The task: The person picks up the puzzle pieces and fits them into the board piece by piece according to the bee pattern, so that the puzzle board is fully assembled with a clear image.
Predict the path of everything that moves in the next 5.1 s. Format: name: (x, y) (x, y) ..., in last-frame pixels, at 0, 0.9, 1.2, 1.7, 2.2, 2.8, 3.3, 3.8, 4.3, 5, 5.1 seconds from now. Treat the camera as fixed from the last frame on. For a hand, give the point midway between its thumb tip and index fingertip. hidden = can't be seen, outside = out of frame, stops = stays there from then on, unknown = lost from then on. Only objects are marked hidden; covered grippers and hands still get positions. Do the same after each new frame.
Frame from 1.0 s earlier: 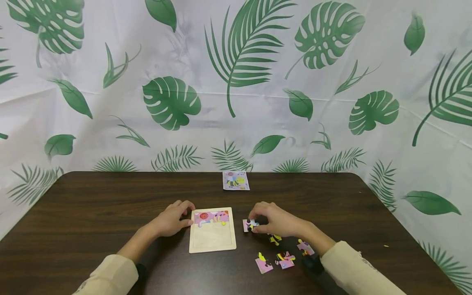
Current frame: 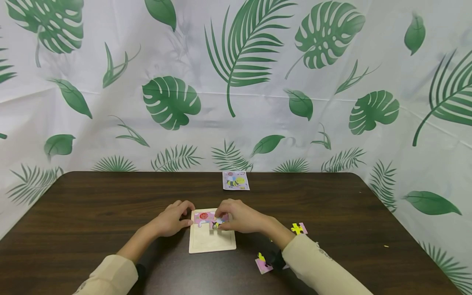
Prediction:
pink puzzle piece with white bee wing: (215, 220) (201, 227) stops
right hand: (219, 224) (204, 230) (204, 231) (204, 231) (205, 230) (207, 227) (233, 220) (266, 224) (279, 232) (279, 237) (279, 237)

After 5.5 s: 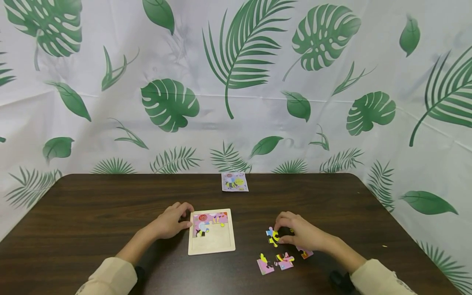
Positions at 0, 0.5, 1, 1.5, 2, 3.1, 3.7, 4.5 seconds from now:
blue, yellow and black striped puzzle piece: (274, 236) (274, 235) (273, 235) (268, 231) (254, 224) (217, 226) (211, 229) (210, 229)
right hand: (278, 238) (278, 237) (277, 237) (272, 232) (259, 225) (223, 226) (217, 230) (216, 230)

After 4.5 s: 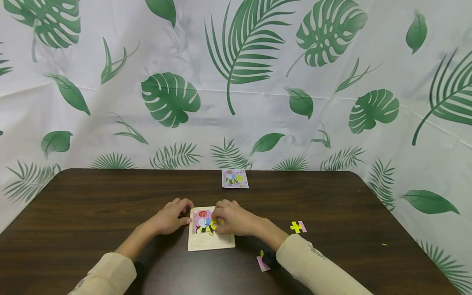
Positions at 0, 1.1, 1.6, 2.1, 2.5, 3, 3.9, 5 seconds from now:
right hand: (216, 227) (215, 227) (215, 227) (215, 227) (216, 227) (217, 226) (257, 221) (301, 225)

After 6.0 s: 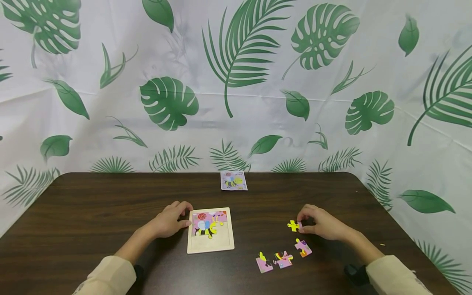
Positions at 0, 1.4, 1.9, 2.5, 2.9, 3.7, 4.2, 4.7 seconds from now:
yellow and pink bee face puzzle piece: (295, 225) (286, 221) (264, 217) (230, 222) (222, 226) stops
right hand: (300, 226) (292, 220) (269, 214) (236, 218) (227, 222) (226, 224) stops

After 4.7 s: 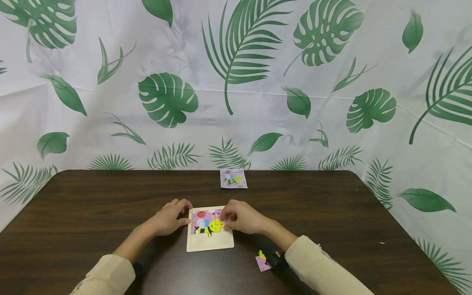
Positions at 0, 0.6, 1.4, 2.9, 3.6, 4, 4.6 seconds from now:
pink corner puzzle piece with yellow tab: (263, 261) (263, 261) (263, 261) (263, 261) (264, 262) (262, 259) (243, 249)
right hand: (225, 225) (224, 226) (225, 225) (268, 260) (270, 262) (268, 260) (248, 250)

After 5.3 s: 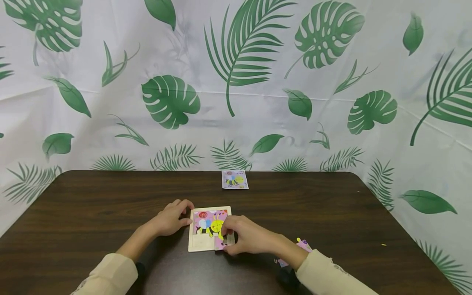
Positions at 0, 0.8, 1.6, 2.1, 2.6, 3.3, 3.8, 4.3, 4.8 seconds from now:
pink corner puzzle piece with yellow tab: (221, 241) (200, 238) stops
right hand: (226, 243) (206, 239) (204, 242) (204, 239) (204, 240) (202, 238) (207, 237) (231, 232) (267, 239)

